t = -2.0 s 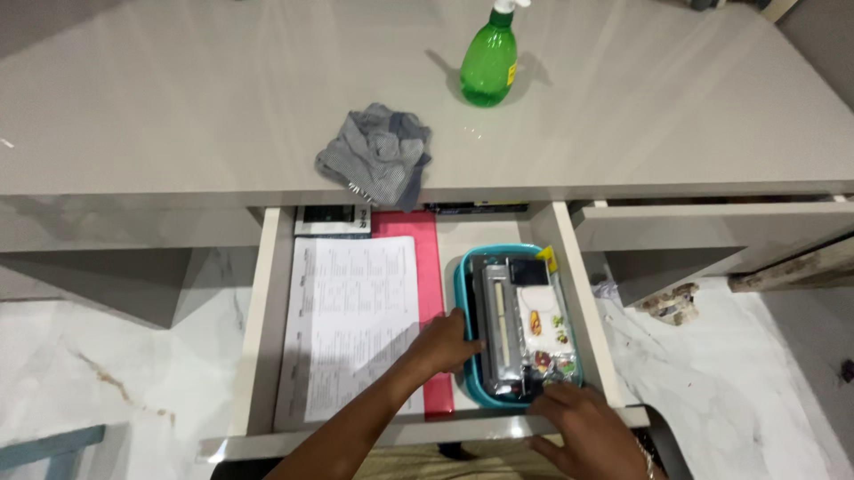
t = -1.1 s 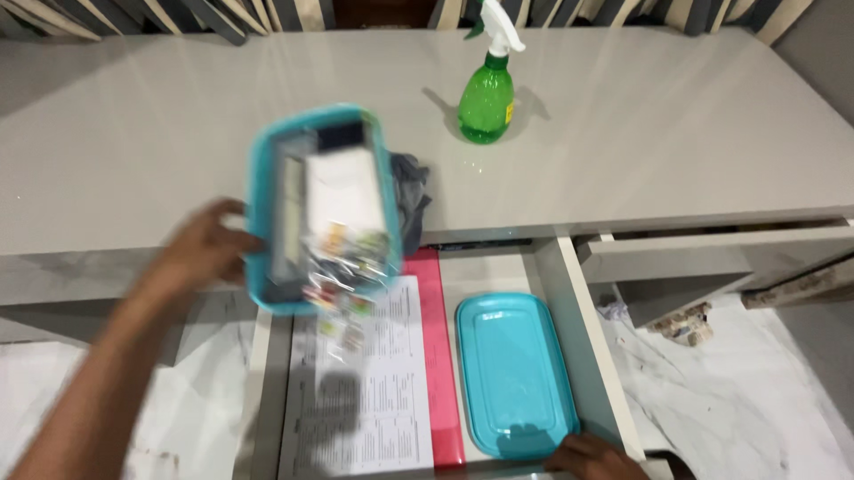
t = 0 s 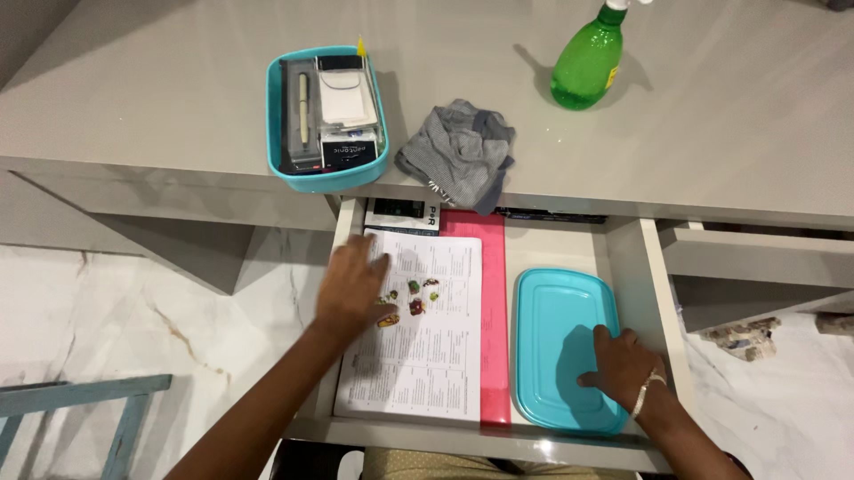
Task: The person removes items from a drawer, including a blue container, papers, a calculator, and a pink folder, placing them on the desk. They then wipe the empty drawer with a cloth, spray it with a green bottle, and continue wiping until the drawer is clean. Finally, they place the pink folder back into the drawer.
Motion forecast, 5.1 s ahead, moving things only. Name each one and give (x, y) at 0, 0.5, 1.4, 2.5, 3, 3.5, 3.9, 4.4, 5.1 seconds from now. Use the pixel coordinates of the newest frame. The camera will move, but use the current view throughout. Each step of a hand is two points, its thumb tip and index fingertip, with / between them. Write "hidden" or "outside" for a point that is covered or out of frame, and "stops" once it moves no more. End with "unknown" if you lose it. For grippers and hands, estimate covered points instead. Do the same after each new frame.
blue plastic container with stationery: (327, 117) (327, 117) (297, 111) (209, 73) stops
blue plastic lid: (570, 349) (564, 350) (480, 179) (325, 90) stops
clear sheet of colourful stickers: (407, 301) (422, 291) (179, 75) stops
grey cloth: (458, 153) (458, 153) (458, 153) (444, 144) (587, 173) (657, 184) stops
printed white papers: (414, 327) (414, 327) (414, 327) (414, 327) (405, 319) (405, 322) (405, 317) (453, 295) (462, 117)
left hand: (399, 315)/(381, 257) (426, 304)/(410, 275) (319, 178)/(229, 113) (273, 182)/(228, 139) (401, 292)/(381, 251) (406, 319)/(371, 272) (405, 325)/(370, 280) (400, 298)/(347, 254) (410, 155)/(409, 147)
right hand: (579, 386)/(605, 345) (600, 379)/(599, 340) (552, 197)/(550, 161) (427, 182)/(430, 137) (585, 191)/(586, 161) (482, 317)/(479, 283) (450, 309)/(453, 294) (508, 287)/(515, 252) (580, 237)/(561, 224)

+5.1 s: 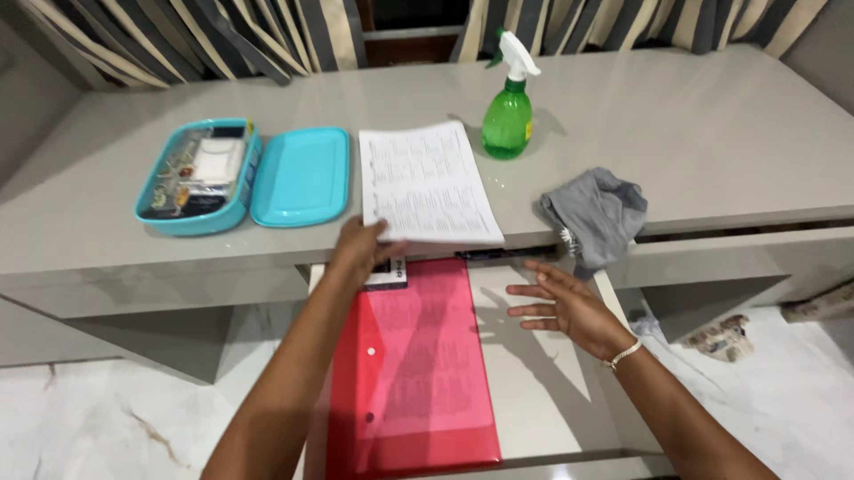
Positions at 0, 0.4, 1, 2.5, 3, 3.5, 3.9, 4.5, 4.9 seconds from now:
grey cloth: (595, 216) (595, 216) (595, 216) (561, 247) (516, 258) (640, 283) (614, 340) (545, 350) (556, 348)
printed white papers: (424, 183) (424, 152) stops
calculator box: (387, 273) (387, 273) (369, 274) (467, 302) (480, 308) (538, 183) (574, 180) stops
left hand: (383, 220)/(381, 213) (380, 258)/(373, 251) (370, 289)/(336, 286) (431, 290)/(430, 281) (451, 294)/(448, 273) (511, 186)/(500, 183) (462, 280)/(447, 257) (441, 270)/(425, 276) (475, 243)/(467, 243)
right hand: (541, 273)/(526, 264) (510, 306)/(501, 300) (393, 270)/(398, 279) (577, 229)/(565, 204) (502, 243)/(511, 216) (669, 244)/(655, 244) (611, 304)/(601, 301) (523, 339)/(529, 319) (529, 328)/(538, 312)

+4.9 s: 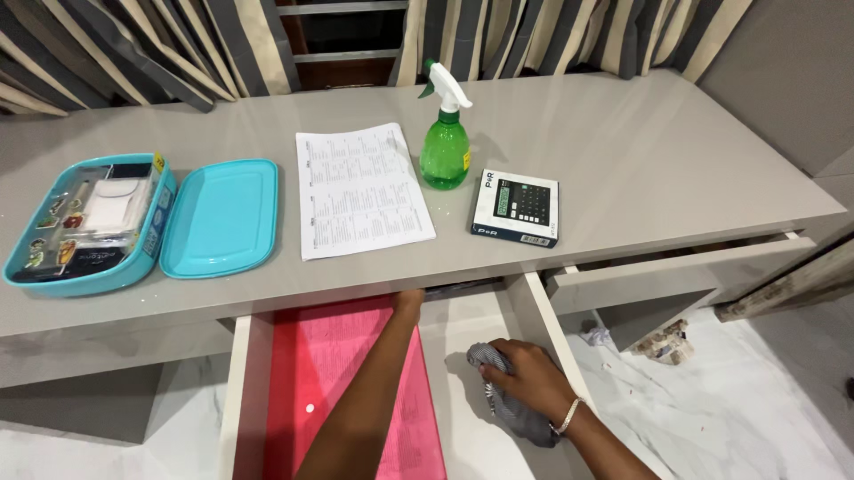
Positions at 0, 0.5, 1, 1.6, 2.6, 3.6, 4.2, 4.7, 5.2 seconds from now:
grey cloth: (510, 391) (517, 364) (526, 335) (509, 378) (502, 389) hidden (508, 418) (488, 390) (422, 411)
black and yellow geometry box: (460, 288) (446, 331) (437, 320) (347, 189) stops
pink plastic folder: (350, 389) (350, 389) (350, 389) (350, 389) (376, 416) (510, 382) (648, 195) (631, 181) (631, 181)
left hand: (424, 271)/(416, 271) (412, 336)/(418, 330) (394, 339)/(404, 329) (383, 248)/(398, 257) (321, 379)/(292, 343) (460, 351)/(442, 274) (599, 157)/(553, 145) (408, 317)/(397, 282) (283, 416)/(251, 368)
right hand: (482, 369)/(490, 348) (494, 351)/(499, 319) (516, 345)/(526, 306) (501, 358)/(508, 331) (482, 377)/(488, 345) (490, 386)/(495, 360) (489, 381)/(489, 354) (490, 368)/(492, 341) (439, 461)/(415, 425)

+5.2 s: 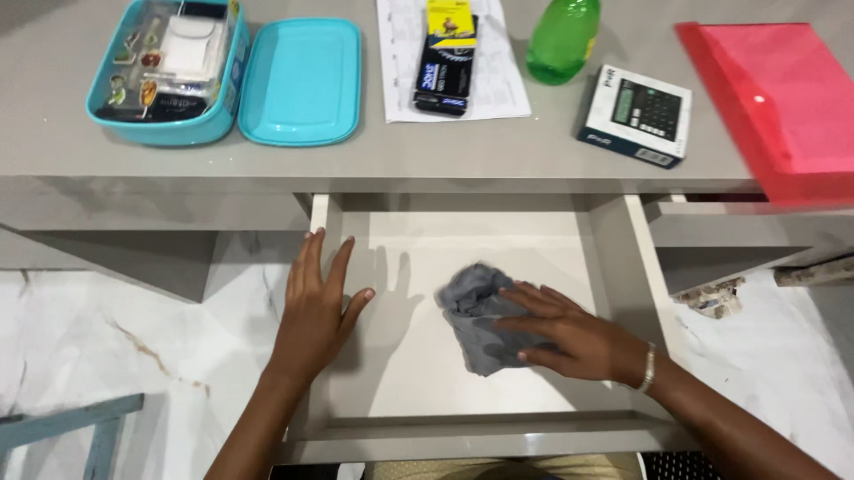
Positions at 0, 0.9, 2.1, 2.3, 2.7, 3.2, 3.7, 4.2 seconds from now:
grey cloth: (488, 317) (419, 222) (464, 376) (387, 368) (424, 230) (587, 236) (592, 359) (591, 293)
left hand: (373, 290)/(345, 240) (382, 289)/(330, 232) (373, 285)/(326, 235) (374, 287)/(325, 234) (381, 302)/(332, 241) (372, 285)/(333, 237) (369, 273)/(333, 231) (363, 276)/(330, 234)
right hand: (516, 361)/(493, 326) (376, 219)/(385, 221) (484, 406)/(453, 420) (387, 409)/(355, 411) (402, 219)/(407, 218) (583, 238)/(580, 205) (577, 371)/(574, 360) (634, 315)/(607, 263)

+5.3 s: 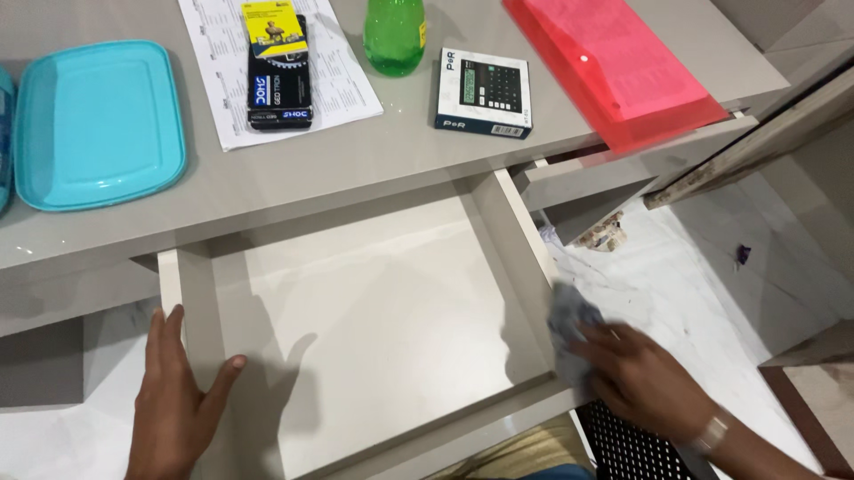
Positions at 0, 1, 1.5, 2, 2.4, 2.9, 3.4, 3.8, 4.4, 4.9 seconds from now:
grey cloth: (574, 333) (210, 421) (287, 250) (390, 139) stops
green spray bottle: (395, 32) (395, 32) (395, 32) (395, 32) (404, 25) (456, 8) (480, 405) (473, 440) (436, 320) (673, 355)
left hand: (243, 354)/(170, 312) outside/(124, 374) (86, 406)/(153, 369) (233, 310)/(205, 277) (247, 317)/(207, 284) (236, 315)/(185, 282) (188, 297)/(149, 272) (173, 296)/(150, 275) (174, 295)/(155, 277) (182, 296)/(159, 277)
right hand: (591, 372)/(566, 332) (200, 423)/(158, 415) (294, 242)/(276, 211) (386, 92)/(388, 65) outside outside (412, 387)/(391, 380) (392, 435)/(388, 428) (364, 285)/(366, 278) (567, 302)/(562, 287)

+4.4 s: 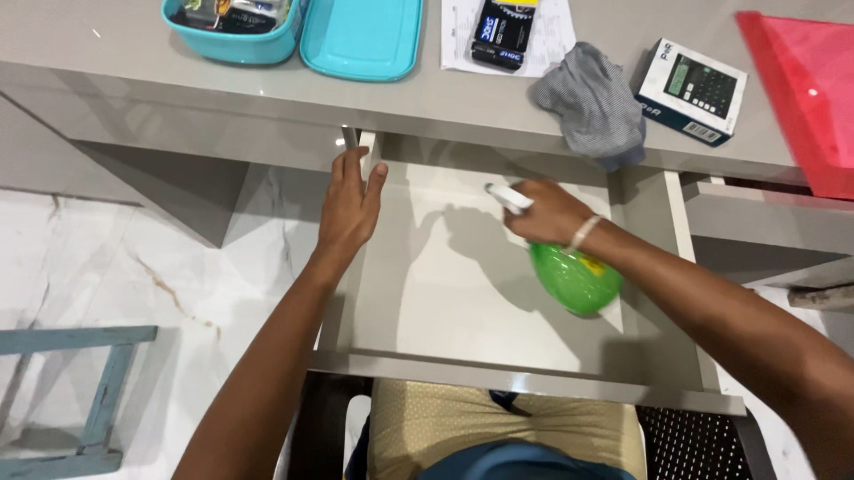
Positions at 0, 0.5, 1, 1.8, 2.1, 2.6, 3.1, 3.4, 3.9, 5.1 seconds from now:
green spray bottle: (571, 267) (822, 385) outside (846, 416) (792, 334) (622, 303) (457, 216) (461, 233) (476, 316) (724, 460)
left hand: (382, 162)/(364, 150) (385, 166)/(367, 151) (392, 174)/(368, 156) (396, 180)/(373, 161) (391, 182)/(370, 160) (277, 174)/(308, 162) (266, 192)/(305, 170) (264, 195)/(306, 172) (268, 203)/(311, 179) (222, 243)/(291, 219)
right hand: (511, 220)/(512, 216) (707, 304)/(702, 294) (770, 418)/(754, 399) (766, 320)/(752, 309) (738, 258)/(726, 253) (552, 239)/(547, 229) (392, 165)/(400, 164) (387, 190)/(399, 181) (381, 298)/(381, 287) (585, 410)/(570, 390)

